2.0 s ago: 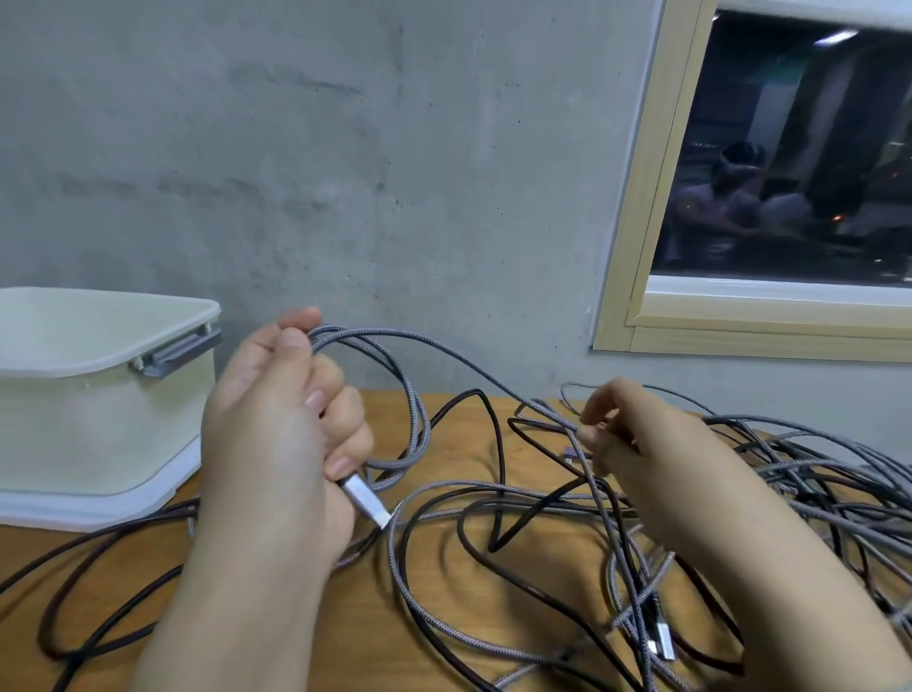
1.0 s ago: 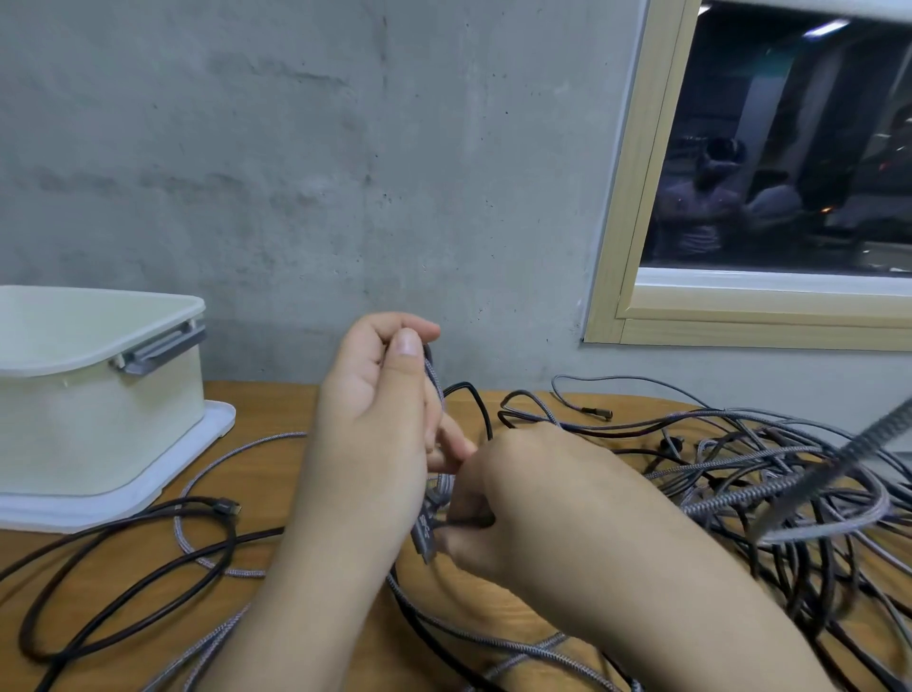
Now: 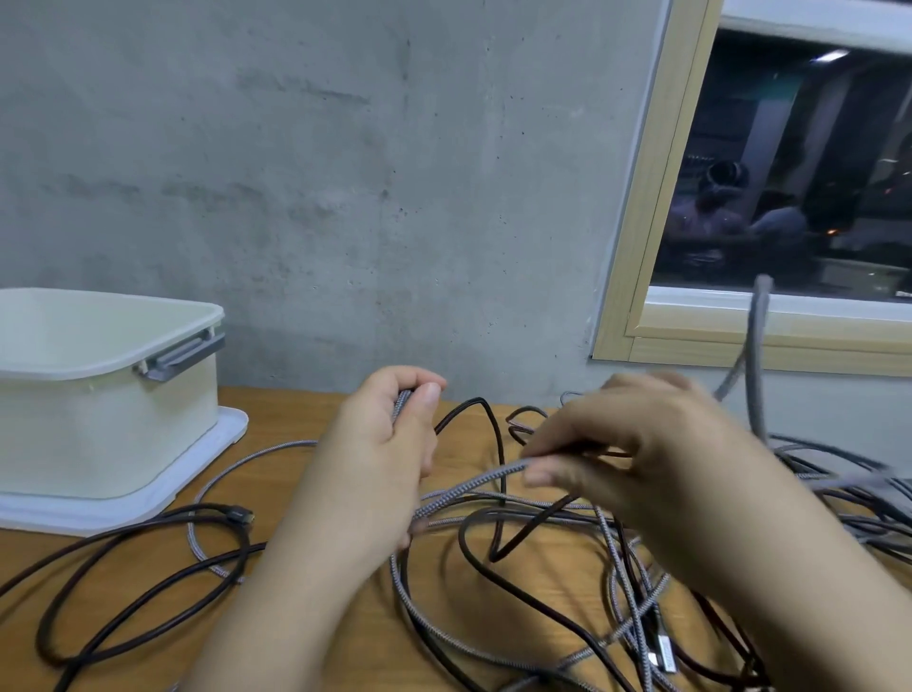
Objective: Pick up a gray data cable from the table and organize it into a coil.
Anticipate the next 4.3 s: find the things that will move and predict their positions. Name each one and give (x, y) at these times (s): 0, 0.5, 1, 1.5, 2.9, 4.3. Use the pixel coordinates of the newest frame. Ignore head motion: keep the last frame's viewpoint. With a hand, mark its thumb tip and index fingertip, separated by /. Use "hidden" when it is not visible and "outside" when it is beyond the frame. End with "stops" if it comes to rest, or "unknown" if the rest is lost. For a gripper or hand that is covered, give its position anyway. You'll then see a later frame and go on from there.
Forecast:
gray braided data cable: (442, 499) (496, 429) (486, 401) (465, 403) (427, 372) (436, 498)
left hand: (425, 370)/(446, 376) (553, 444)/(579, 391) (436, 363)/(479, 323) (405, 355)/(435, 319) (318, 310)/(337, 264) (364, 344)/(408, 354)
right hand: (516, 491)/(520, 459) (530, 394)/(589, 423) (550, 403)/(528, 399) (567, 385)/(547, 391) (514, 435)/(489, 411) (434, 500)/(429, 472)

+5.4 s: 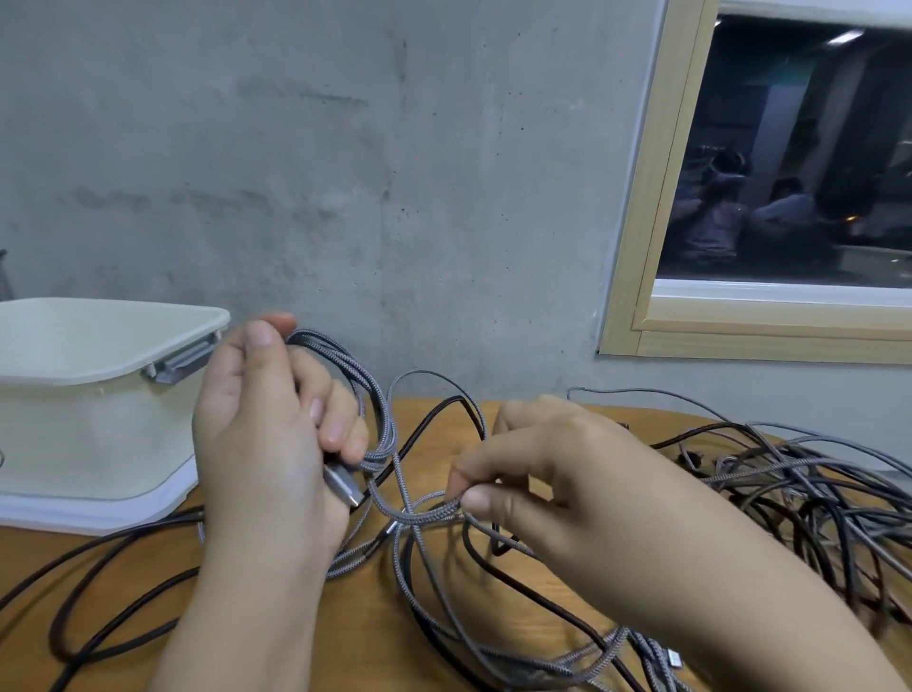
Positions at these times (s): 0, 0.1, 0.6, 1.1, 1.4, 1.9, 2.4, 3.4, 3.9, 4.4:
gray braided data cable: (363, 382) (372, 382) (503, 425) (481, 352) (512, 433) (390, 366) (410, 358) (382, 414) (375, 373) (329, 363)
left hand: (259, 319)/(294, 326) (279, 314)/(321, 328) (493, 343)/(524, 392) (474, 373)/(492, 335) (485, 363)/(537, 321) (265, 311)/(287, 288) (285, 300)/(304, 281) (247, 317)/(296, 320) (404, 339)/(389, 329) (361, 329)/(361, 323)
right hand: (439, 479)/(419, 497) (441, 479)/(424, 499) (437, 482)/(518, 428) (595, 353)/(595, 362) (559, 369)/(568, 395) (579, 368)/(583, 365) (512, 402)/(541, 430) (484, 448)/(446, 434) unknown

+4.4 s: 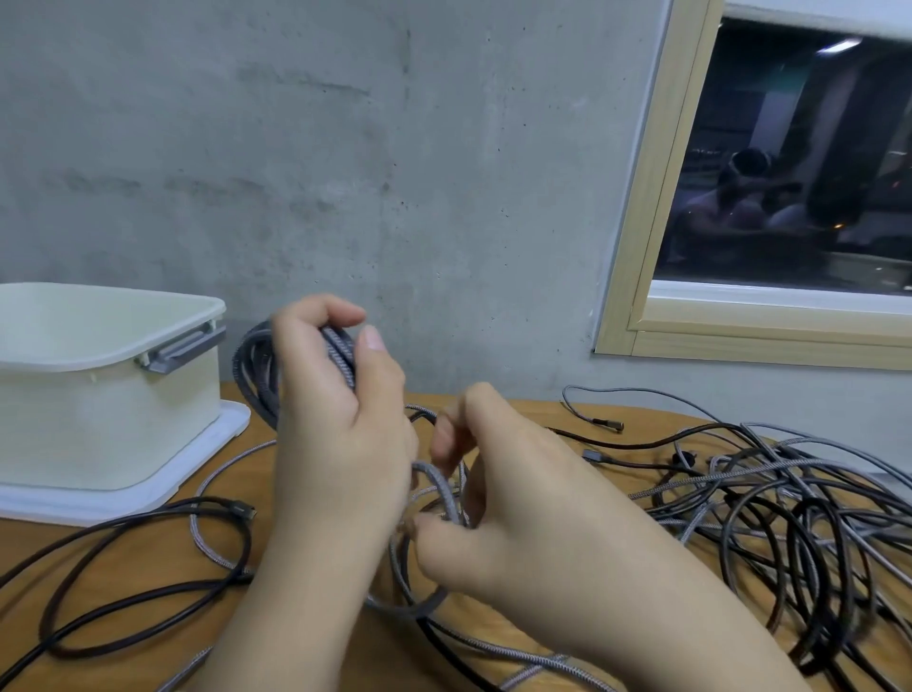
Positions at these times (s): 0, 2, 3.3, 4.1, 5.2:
gray braided data cable: (336, 354) (490, 393) (395, 364) hidden hidden
left hand: (369, 320)/(371, 313) (465, 372)/(511, 331) (55, 227)/(191, 143) unknown
right hand: (397, 521)/(415, 458) (556, 372)/(533, 376) (627, 557)/(598, 452) unknown

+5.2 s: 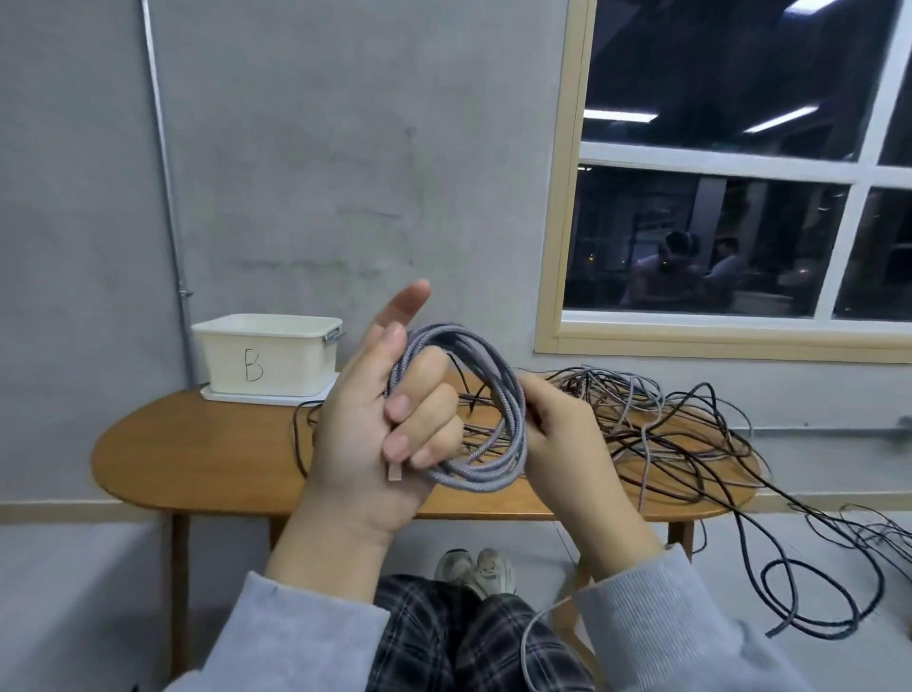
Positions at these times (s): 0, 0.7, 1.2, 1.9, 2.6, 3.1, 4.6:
gray braided data cable: (492, 374) (459, 382) (416, 440) (417, 392) (406, 350) (467, 425) (513, 413)
left hand: (415, 326)/(439, 290) (386, 334)/(413, 328) (326, 346)/(354, 335) (313, 313)/(347, 325) (477, 370)/(478, 378) (531, 443)/(519, 374) (468, 372)/(497, 337)
right hand: (500, 405)/(480, 396) (496, 413)/(474, 392) (467, 472)/(435, 443) (495, 455)/(476, 453) (461, 463)/(456, 467) (504, 437)/(497, 441) (550, 407)/(518, 368)

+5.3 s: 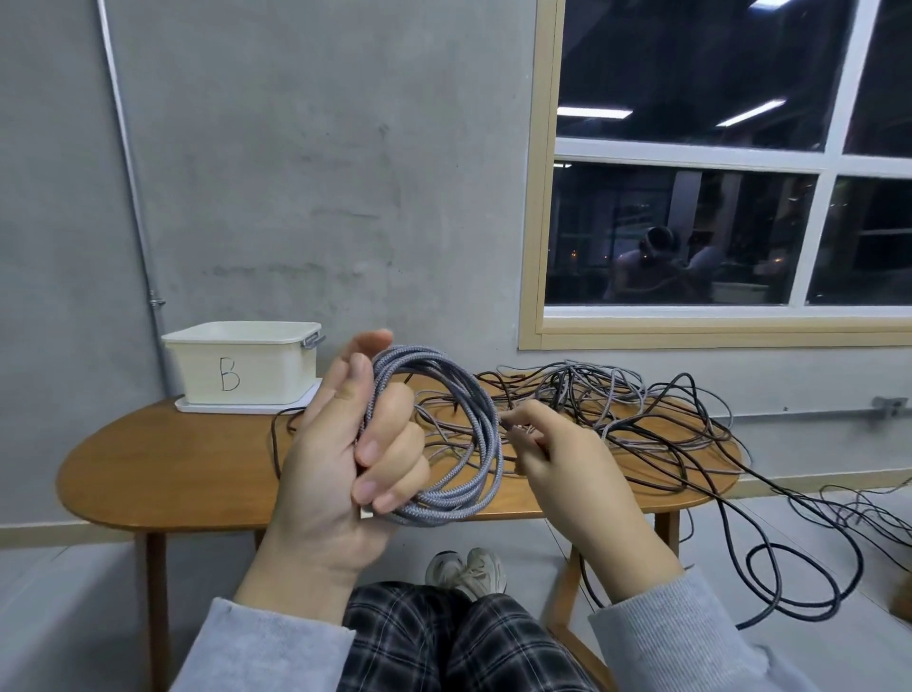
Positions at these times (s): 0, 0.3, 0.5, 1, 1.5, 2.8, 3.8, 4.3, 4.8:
gray braided data cable: (473, 399) (413, 405) (395, 407) (389, 387) (414, 387) (384, 390) (375, 365) (447, 432) (463, 453)
left hand: (366, 354)/(392, 342) (314, 360)/(340, 365) (301, 365)/(331, 370) (276, 334)/(313, 354) (293, 328)/(328, 350) (258, 339)/(289, 356) (399, 378)/(416, 396) (491, 443)/(496, 401) (519, 468)/(505, 381)
right hand: (507, 427)/(490, 420) (469, 458)/(446, 437) (459, 476)/(444, 473) (494, 441)/(501, 447) (540, 426)/(515, 397) (483, 461)/(444, 447) (411, 491)/(428, 515) (458, 466)/(467, 466) (474, 457)/(486, 445)

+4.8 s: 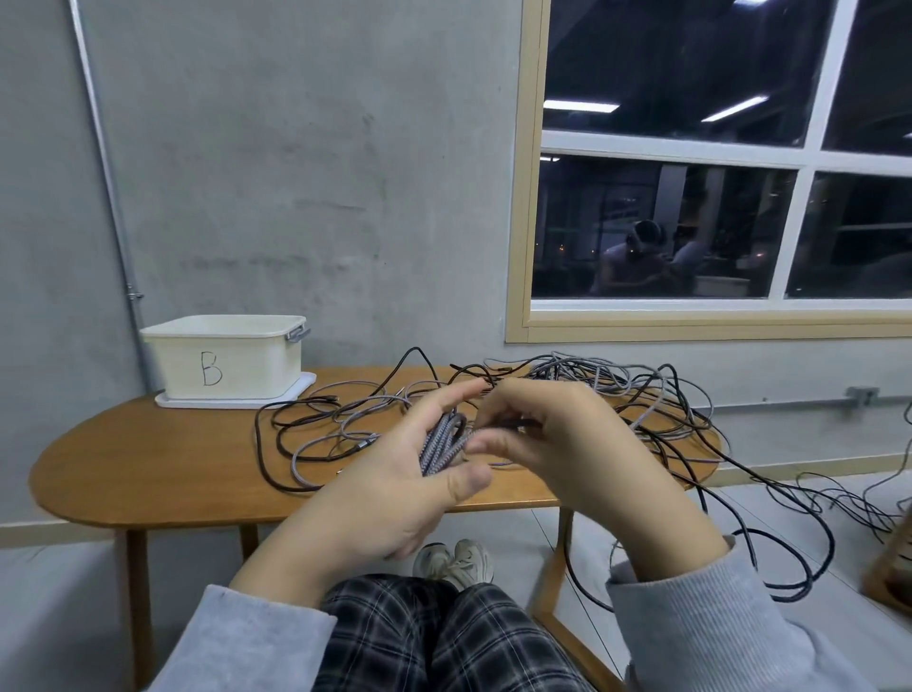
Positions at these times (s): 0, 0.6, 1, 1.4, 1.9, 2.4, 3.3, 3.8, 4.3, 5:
gray braided data cable: (445, 442) (486, 435) (477, 428) (460, 390) (431, 370) (444, 355) (416, 328) (407, 338) (386, 357) (369, 303)
left hand: (500, 456)/(487, 370) (476, 428)/(498, 356) (463, 414)/(489, 347) (442, 367)/(472, 318) (429, 375)/(452, 329) (426, 332)/(441, 308) (382, 302)/(388, 282) (364, 297)/(362, 286) (344, 299)/(353, 294) (380, 292)/(384, 290)
right hand: (456, 446)/(468, 435) (487, 386)/(463, 382) (486, 384)/(459, 370) (468, 351)/(443, 344) (447, 356)/(429, 352) (450, 335)/(443, 344) (429, 344)/(430, 349) (439, 367)/(416, 333) (403, 390)/(408, 403) (403, 377)/(413, 382)

